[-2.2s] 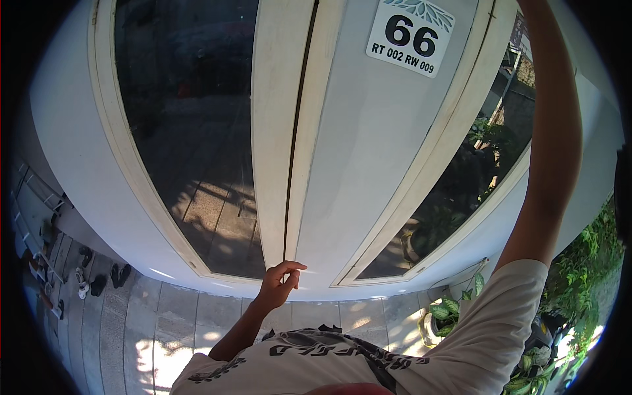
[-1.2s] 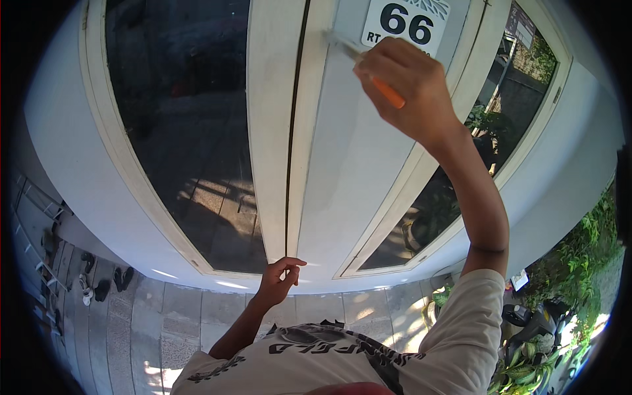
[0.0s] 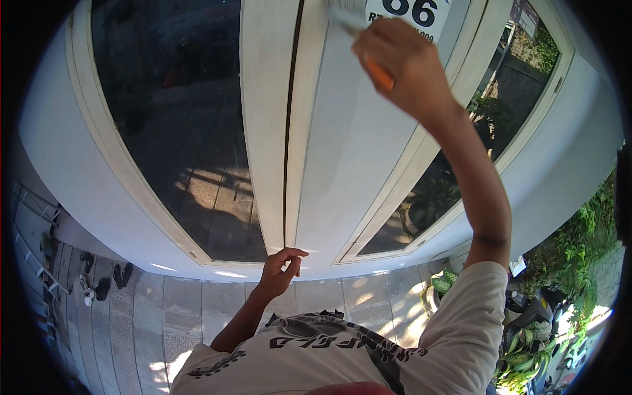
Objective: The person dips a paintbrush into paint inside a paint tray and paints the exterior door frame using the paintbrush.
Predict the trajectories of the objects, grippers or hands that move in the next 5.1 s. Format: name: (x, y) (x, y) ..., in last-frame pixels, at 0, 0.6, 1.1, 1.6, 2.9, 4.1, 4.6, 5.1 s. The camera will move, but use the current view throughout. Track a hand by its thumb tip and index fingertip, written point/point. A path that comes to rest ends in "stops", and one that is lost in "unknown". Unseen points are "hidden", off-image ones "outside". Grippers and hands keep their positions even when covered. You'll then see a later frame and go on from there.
paintbrush with orange handle: (359, 39) (449, 1) (358, 67) hidden (367, 25) hidden hidden hidden
right hand: (365, 51)/(364, 48) outside (365, 68)/(364, 65) unknown

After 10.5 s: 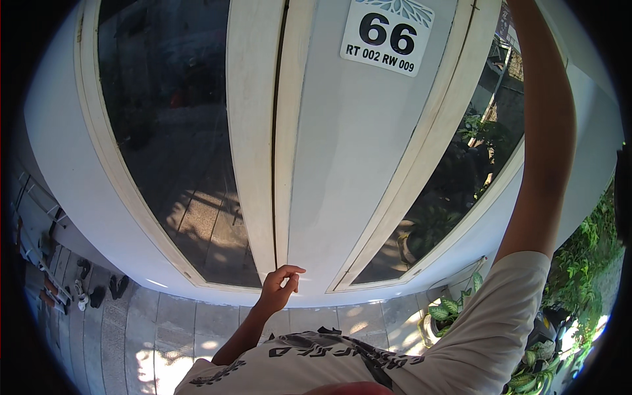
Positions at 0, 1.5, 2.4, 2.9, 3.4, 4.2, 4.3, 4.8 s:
paintbrush with orange handle: hidden hidden hidden (326, 68) (369, 2) outside outside (412, 36)
left hand: (297, 277)/(303, 274) (294, 277)/(300, 274) (288, 279)/(295, 275) (291, 281)/(296, 277) (287, 283)/(294, 279) (290, 279)/(296, 276) (288, 280)/(295, 277) (282, 287)/(288, 284)

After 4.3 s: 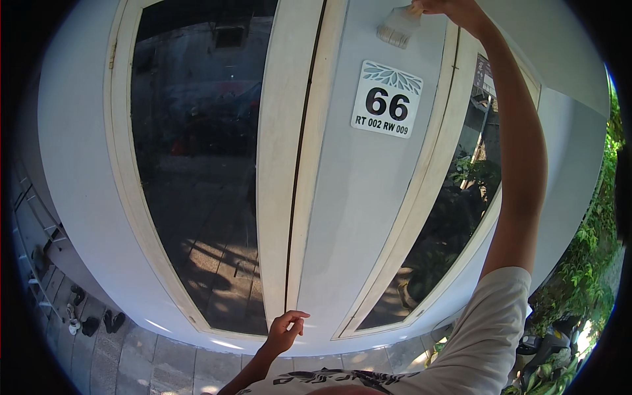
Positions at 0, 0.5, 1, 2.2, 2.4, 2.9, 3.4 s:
paintbrush with orange handle: (409, 16) (405, 106) (386, 211) (340, 256) (327, 299) (355, 268) (342, 336)
left hand: (301, 322)/(307, 319) (295, 328)/(301, 325) (281, 344)/(288, 344) (275, 347)/(282, 346) (277, 348)/(284, 347) (289, 355)/(297, 354) (317, 385)/(324, 382)
right hand: (421, 3)/(423, 1) (414, 33)/(418, 30) (381, 221)/(382, 215) (342, 274)/(336, 269) (330, 312)/(325, 307) (353, 280)/(347, 278) (345, 340)/(346, 338)

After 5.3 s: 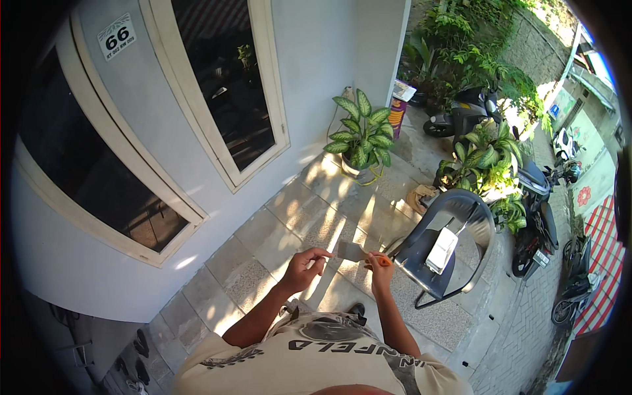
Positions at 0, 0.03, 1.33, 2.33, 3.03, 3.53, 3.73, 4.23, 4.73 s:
paintbrush with orange handle: (362, 256) (369, 255) (459, 278) (466, 260) (449, 252) (446, 252) (446, 252) (447, 252) (443, 260)
left hand: (322, 261)/(329, 257) (332, 261)/(339, 257) (439, 243)/(443, 246) (412, 235)/(407, 221) (399, 246)/(394, 230) stops
right hand: (369, 254)/(369, 253) (375, 256)/(376, 254) (466, 281)/(463, 282) (470, 259)/(468, 260) (451, 250)/(450, 251) (447, 250)/(447, 251) (446, 251)/(446, 251) (448, 251)/(447, 252) (444, 263)/(443, 259)

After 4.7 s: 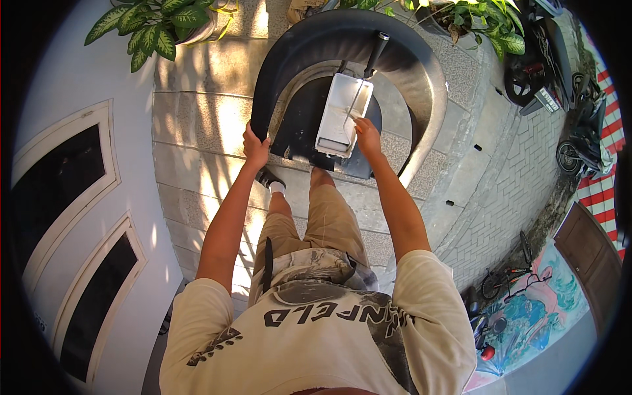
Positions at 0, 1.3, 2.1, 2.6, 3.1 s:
paintbrush with orange handle: (354, 121) (391, 129) (166, 185) (125, 222) (99, 228)
left hand: (267, 139)/(249, 120) (268, 170)/(268, 158) (173, 273)/(171, 265) (155, 295)/(152, 289) (133, 290)/(130, 286)
right hand: (357, 127)/(354, 120) (418, 144)/(409, 136) (182, 181)/(173, 186) (135, 222)/(131, 219) (102, 224)/(101, 223)

